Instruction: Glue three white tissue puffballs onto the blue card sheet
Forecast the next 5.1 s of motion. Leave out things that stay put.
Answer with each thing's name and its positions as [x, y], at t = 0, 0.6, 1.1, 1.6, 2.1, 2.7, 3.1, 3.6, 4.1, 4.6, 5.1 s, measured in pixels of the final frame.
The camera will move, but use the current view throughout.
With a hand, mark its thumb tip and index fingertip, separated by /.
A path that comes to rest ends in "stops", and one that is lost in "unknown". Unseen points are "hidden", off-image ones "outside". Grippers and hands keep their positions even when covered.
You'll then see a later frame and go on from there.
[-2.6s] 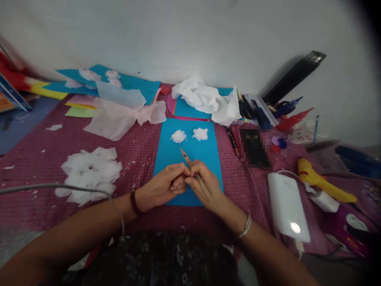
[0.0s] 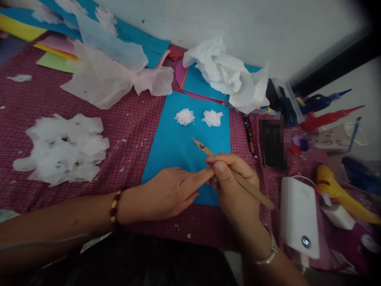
pointed wooden stick: [233, 173] [224, 172] [222, 169] [223, 170] [221, 171] [220, 170] [219, 171] [220, 172] [221, 173] [218, 172] [222, 171]
left hand: [196, 190]/[218, 169] [195, 192]/[221, 179] [194, 191]/[218, 177] [196, 192]/[218, 174] [196, 192]/[218, 176] [195, 192]/[220, 175] [194, 195]/[216, 182] [193, 194]/[224, 181] [194, 194]/[218, 183] [191, 194]/[221, 182] [193, 191]/[225, 177]
right hand: [216, 162]/[208, 163] [231, 167]/[212, 175] [231, 161]/[213, 174] [226, 162]/[207, 171] [217, 163]/[204, 171] [227, 155]/[206, 172] [219, 169]/[204, 171] [229, 164]/[212, 180] [223, 173]/[209, 178] [232, 170]/[214, 179] [229, 168]/[217, 175]

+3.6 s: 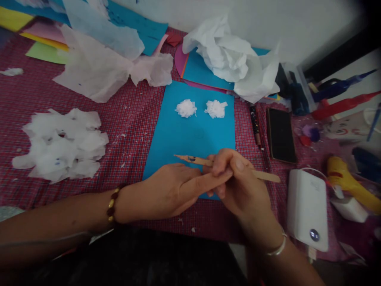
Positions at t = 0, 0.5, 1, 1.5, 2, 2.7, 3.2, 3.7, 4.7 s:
pointed wooden stick: [226, 167] [227, 168] [224, 166] [229, 166] [232, 170] [247, 176] [248, 168] [218, 165] [212, 152]
left hand: [197, 189]/[230, 175] [197, 189]/[224, 178] [194, 189]/[227, 177] [197, 186]/[233, 172] [196, 188]/[233, 177] [200, 195]/[222, 160] [202, 190]/[219, 166] [198, 154]/[194, 160] [201, 194]/[194, 195]
right hand: [237, 157]/[217, 175] [231, 168]/[214, 173] [241, 164]/[221, 174] [237, 161]/[223, 170] [233, 169]/[228, 177] [221, 158]/[219, 156] [226, 152]/[222, 153] [203, 161]/[201, 163] [228, 148]/[207, 148]

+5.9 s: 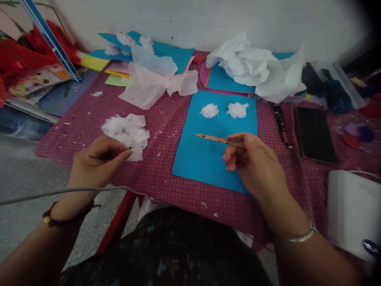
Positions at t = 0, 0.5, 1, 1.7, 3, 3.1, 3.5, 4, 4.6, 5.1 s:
pointed wooden stick: [229, 142] [241, 142] [247, 136] [252, 130] [290, 127] [296, 120] [280, 112] [281, 109] [260, 102] [257, 105]
small white tissue square: hidden [212, 158] [220, 153] [224, 160] [225, 119] [222, 118] [219, 123] [221, 120] [221, 127] [223, 125]
left hand: [130, 153]/[127, 153] [209, 153]/[204, 155] [231, 141]/[222, 142] [230, 159]/[220, 163] [226, 115]/[223, 114] [225, 115]/[221, 114] [219, 120]/[217, 120] [221, 115]/[218, 116] [221, 122]/[220, 124] [225, 112]/[224, 115]
right hand: [245, 134]/[228, 141] [229, 148]/[237, 153] [228, 146]/[240, 146] [236, 143]/[242, 140] [311, 118]/[277, 115] [321, 109]/[282, 110] [287, 105]/[277, 105] [289, 100]/[280, 101] [264, 95]/[256, 99] [260, 96]/[253, 101]

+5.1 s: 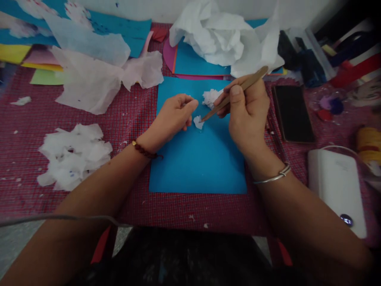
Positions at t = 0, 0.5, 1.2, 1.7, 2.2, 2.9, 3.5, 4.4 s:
pointed wooden stick: [234, 95] [249, 95] [244, 98] [242, 97] [258, 95] [235, 116] stops
left hand: [200, 104]/[199, 108] [188, 128]/[199, 120] [195, 116]/[196, 120] [193, 115]/[200, 109] [183, 107]/[192, 107] [84, 176]/[94, 177] [81, 176]/[89, 175] [139, 137]/[131, 135]
right hand: [235, 83]/[228, 90] [256, 81]/[248, 88] [251, 84]/[243, 92] [251, 85]/[242, 90] [273, 81]/[263, 84] [239, 103]/[237, 108] [239, 105]/[235, 109] [245, 99]/[240, 106]

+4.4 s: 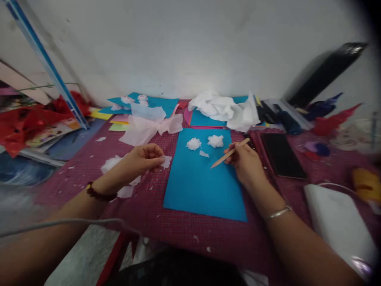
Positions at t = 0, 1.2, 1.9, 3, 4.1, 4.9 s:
pointed wooden stick: [230, 153] [229, 146] [230, 146] [229, 147] [235, 148] [235, 148]
small white tissue square: [166, 161] [198, 152] [205, 154] stops
left hand: [167, 161]/[163, 160] [198, 150]/[195, 150] [207, 153]/[206, 156] [204, 143]/[202, 144] [133, 171]/[135, 170] [130, 169]/[133, 169]

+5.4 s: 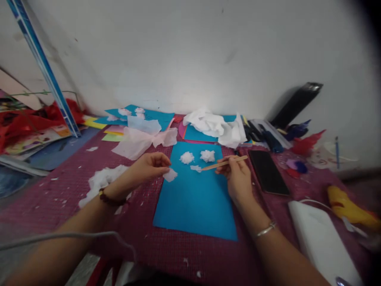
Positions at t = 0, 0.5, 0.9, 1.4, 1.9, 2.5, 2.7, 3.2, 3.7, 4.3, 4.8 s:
pointed wooden stick: [224, 164] [218, 166] [211, 168] [202, 172] [215, 166] [220, 164] [219, 165] [222, 164] [223, 163] [205, 165] [203, 166]
small white tissue square: [170, 175] [186, 181] [181, 180] [183, 181] [181, 168] [179, 163] [179, 161] [177, 157] stops
left hand: [170, 170]/[169, 167] [184, 178]/[185, 176] [179, 180]/[180, 181] [180, 176]/[181, 181] [179, 168]/[179, 169] [176, 160]/[179, 160] [175, 168]/[180, 164] [183, 174]/[183, 178] [188, 171]/[189, 177] [191, 172]/[191, 177] [177, 154]/[179, 155]
right hand: [229, 156]/[227, 159] [224, 158]/[222, 161] [216, 162]/[214, 164] [204, 167]/[202, 170] [220, 160]/[218, 162] [221, 160]/[218, 162] [221, 160]/[218, 162] [225, 158]/[222, 161] [227, 158]/[223, 159] [205, 163]/[199, 163] [204, 164]/[199, 166]

